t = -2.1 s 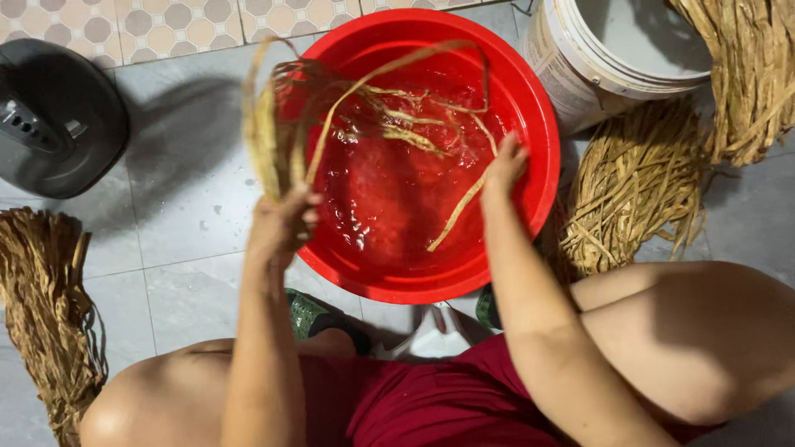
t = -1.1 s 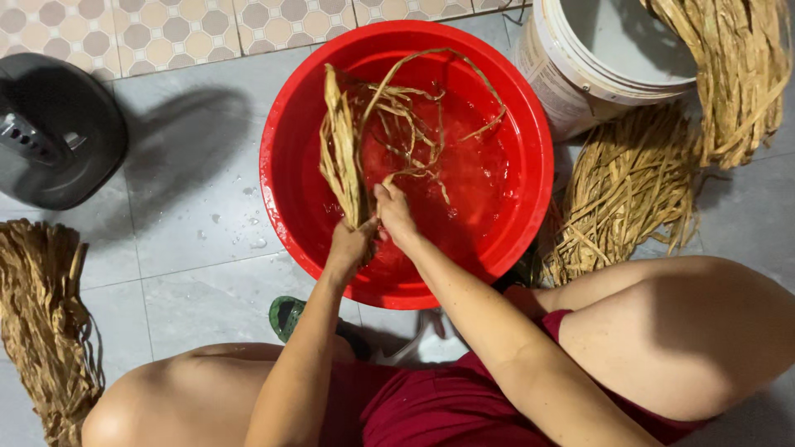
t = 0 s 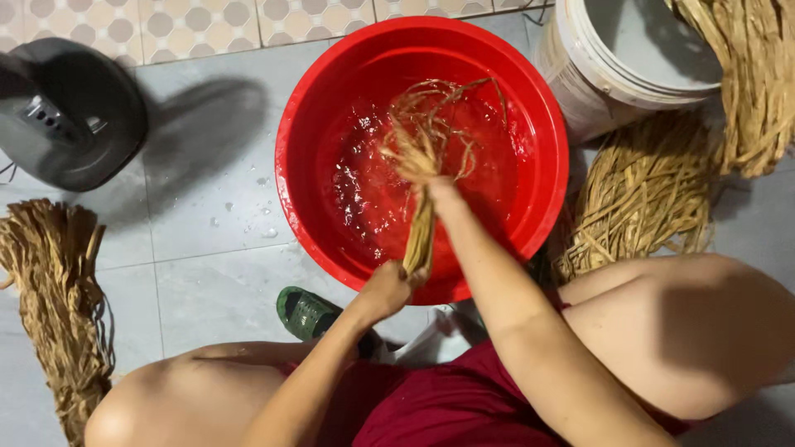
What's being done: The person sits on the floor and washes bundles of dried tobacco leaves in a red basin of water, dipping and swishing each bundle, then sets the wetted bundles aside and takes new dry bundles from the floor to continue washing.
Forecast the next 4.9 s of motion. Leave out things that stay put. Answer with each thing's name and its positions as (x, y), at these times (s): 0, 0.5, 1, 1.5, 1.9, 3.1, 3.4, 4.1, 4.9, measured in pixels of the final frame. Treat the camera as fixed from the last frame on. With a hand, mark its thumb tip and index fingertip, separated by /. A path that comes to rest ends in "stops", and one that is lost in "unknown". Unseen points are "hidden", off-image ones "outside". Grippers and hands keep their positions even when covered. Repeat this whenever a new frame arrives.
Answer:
bundle of dried tobacco leaves: (422, 174) (373, 159) (422, 176) (373, 157) (434, 180) (370, 136) (380, 135) (368, 133) (389, 148)
left hand: (425, 269)/(413, 283) (343, 234)/(345, 235) (408, 281)/(394, 289) (365, 235)/(367, 242) (424, 280)/(420, 279) (395, 184)/(405, 186) (391, 172)/(408, 172) (380, 157)/(406, 170) (430, 205)/(431, 222)
right hand: (405, 172)/(402, 167) (472, 120)/(450, 134) (415, 166)/(411, 168) (462, 137)/(432, 147) (436, 165)/(431, 142) (372, 188)/(388, 180) (380, 180)/(378, 185) (381, 178)/(386, 184) (432, 177)/(427, 178)

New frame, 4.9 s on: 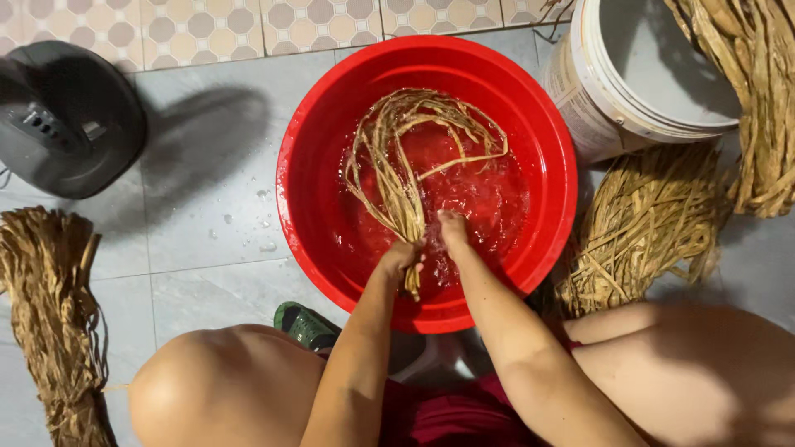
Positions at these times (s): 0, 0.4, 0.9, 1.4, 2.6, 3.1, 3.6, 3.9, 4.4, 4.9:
bundle of dried tobacco leaves: (393, 168) (412, 172) (357, 166) (431, 197) (381, 152) (378, 153) (413, 161) (391, 168) (421, 219) (635, 59)
left hand: (432, 226)/(433, 244) (444, 256)/(425, 265) (352, 236)/(354, 249) (438, 280)/(424, 302) (388, 217)/(386, 228) (390, 189)/(394, 211) (396, 205)/(400, 217) (441, 222)/(420, 228) (399, 197)/(403, 194) (438, 135)/(437, 119)
right hand: (435, 199)/(430, 199) (413, 190)/(408, 190) (498, 138)/(467, 157) (418, 176)/(413, 181) (501, 103)/(470, 101) (378, 230)/(375, 238) (450, 200)/(449, 210) (429, 270)/(422, 264) (512, 248)/(518, 232) outside

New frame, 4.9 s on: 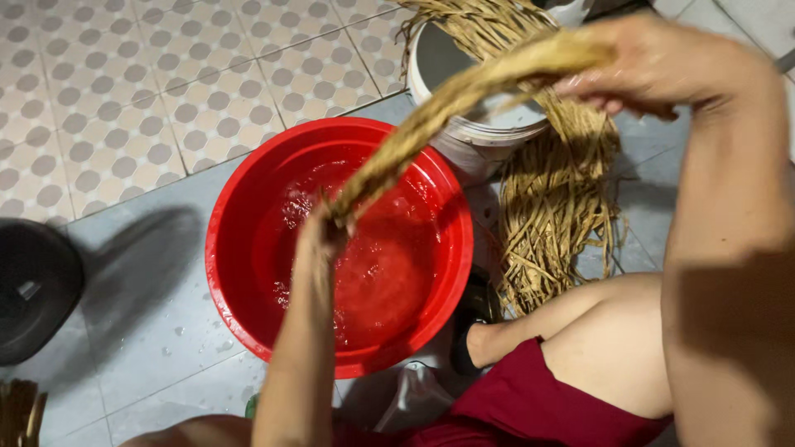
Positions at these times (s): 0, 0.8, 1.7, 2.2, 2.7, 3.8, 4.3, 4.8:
bundle of dried tobacco leaves: (447, 106) (537, 55) (520, 56) hidden hidden hidden hidden hidden
left hand: (339, 199)/(334, 187) (248, 191)/(247, 182) (221, 247)/(218, 227) (186, 283)/(187, 262) (195, 256)/(200, 232) (194, 273)/(187, 250) (215, 262)/(204, 240) (195, 265)/(183, 241)
right hand: (567, 92)/(545, 78) (583, 98)/(590, 102) (447, 95)/(445, 63) unknown

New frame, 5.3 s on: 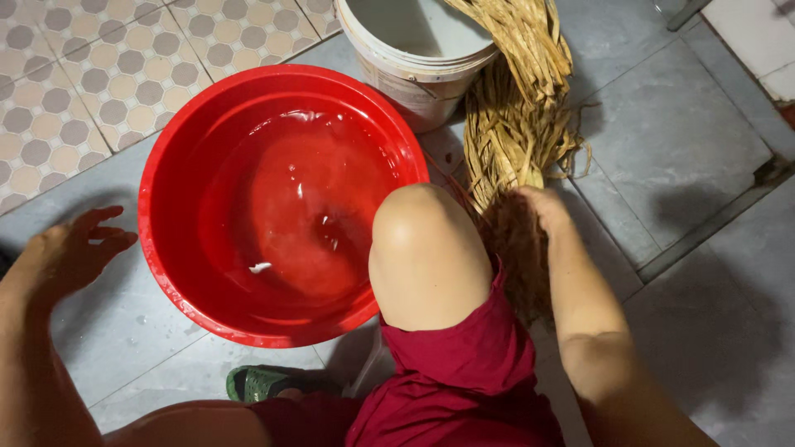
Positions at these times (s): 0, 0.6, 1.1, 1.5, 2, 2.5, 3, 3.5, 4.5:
bundle of dried tobacco leaves: (519, 192) (498, 205) (651, 141) (747, 150) (240, 169) (274, 182) (277, 188) (278, 180) (266, 182)
left hand: (131, 237)/(120, 207) (131, 244)/(109, 218) (123, 239)/(109, 212) (114, 239)/(102, 209) (67, 276)/(51, 248) (166, 272)/(153, 252) (258, 234)/(257, 237) (254, 204)/(203, 211) (260, 220)/(290, 218)
right hand: (510, 180)/(507, 184) (465, 216)/(479, 223) (667, 141)/(663, 146) (645, 84)/(641, 63) (335, 136)/(303, 124) (308, 163)/(312, 148) (298, 247)/(296, 239) (302, 238)/(311, 229) (267, 227)/(268, 245)

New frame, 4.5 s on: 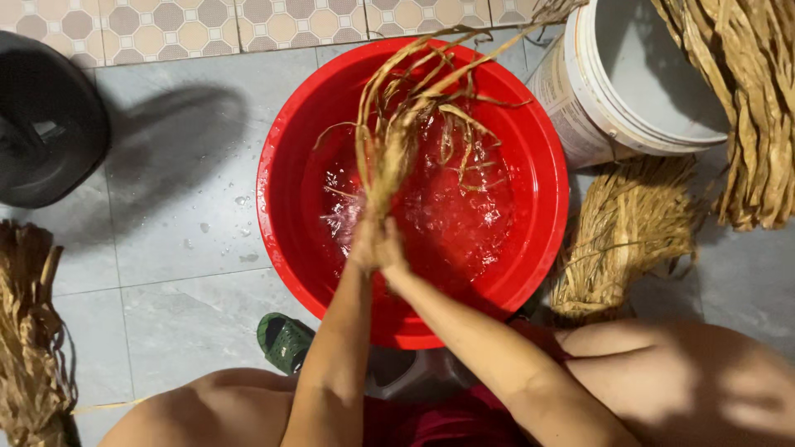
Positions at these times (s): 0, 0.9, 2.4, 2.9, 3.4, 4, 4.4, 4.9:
bundle of dried tobacco leaves: (390, 155) (406, 165) (371, 163) (361, 165) (394, 185) (395, 173) (386, 172) (411, 177)
left hand: (372, 194)/(397, 203) (414, 221)/(395, 237) (376, 197)/(381, 186) (356, 190)/(379, 193) (403, 220)/(389, 232) (405, 202)/(433, 211) (413, 210)/(425, 212) (454, 274)/(443, 247)
right hand: (376, 206)/(363, 219) (436, 197)/(431, 204) (360, 219)/(353, 208) (363, 227)/(366, 199) (463, 190)/(451, 205) (422, 199)/(408, 206) (407, 202)/(405, 203) (403, 214)/(419, 211)

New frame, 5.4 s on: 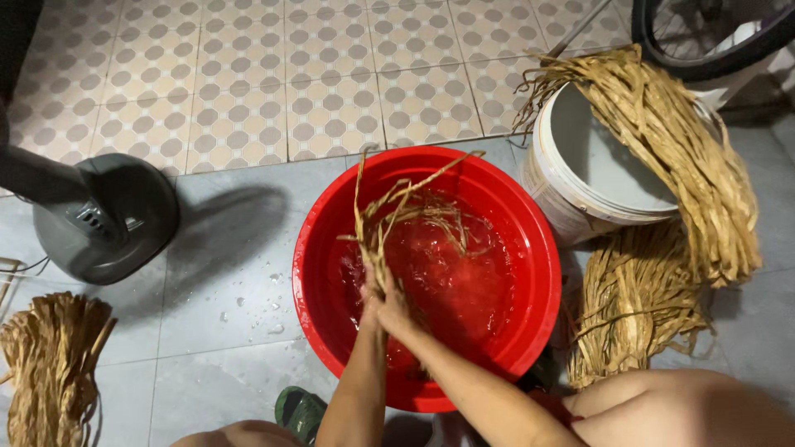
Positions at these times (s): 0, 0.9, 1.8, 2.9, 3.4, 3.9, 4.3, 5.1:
bundle of dried tobacco leaves: (378, 255) (387, 262) (446, 275) (402, 271) (435, 296) (453, 320) (390, 311) (427, 313)
left hand: (379, 255)/(398, 261) (383, 257)/(407, 269) (471, 344)/(460, 309) (406, 274)/(422, 277) (459, 312)/(437, 295) (400, 283)/(395, 285) (386, 263)/(400, 264) (453, 277)/(460, 294)
right hand: (368, 277)/(388, 255) (381, 280)/(382, 262) (427, 263)/(446, 259) (397, 263)/(393, 264) (467, 249)/(466, 258) (458, 254)/(456, 269) (367, 277)/(372, 270) (441, 246)/(433, 256)

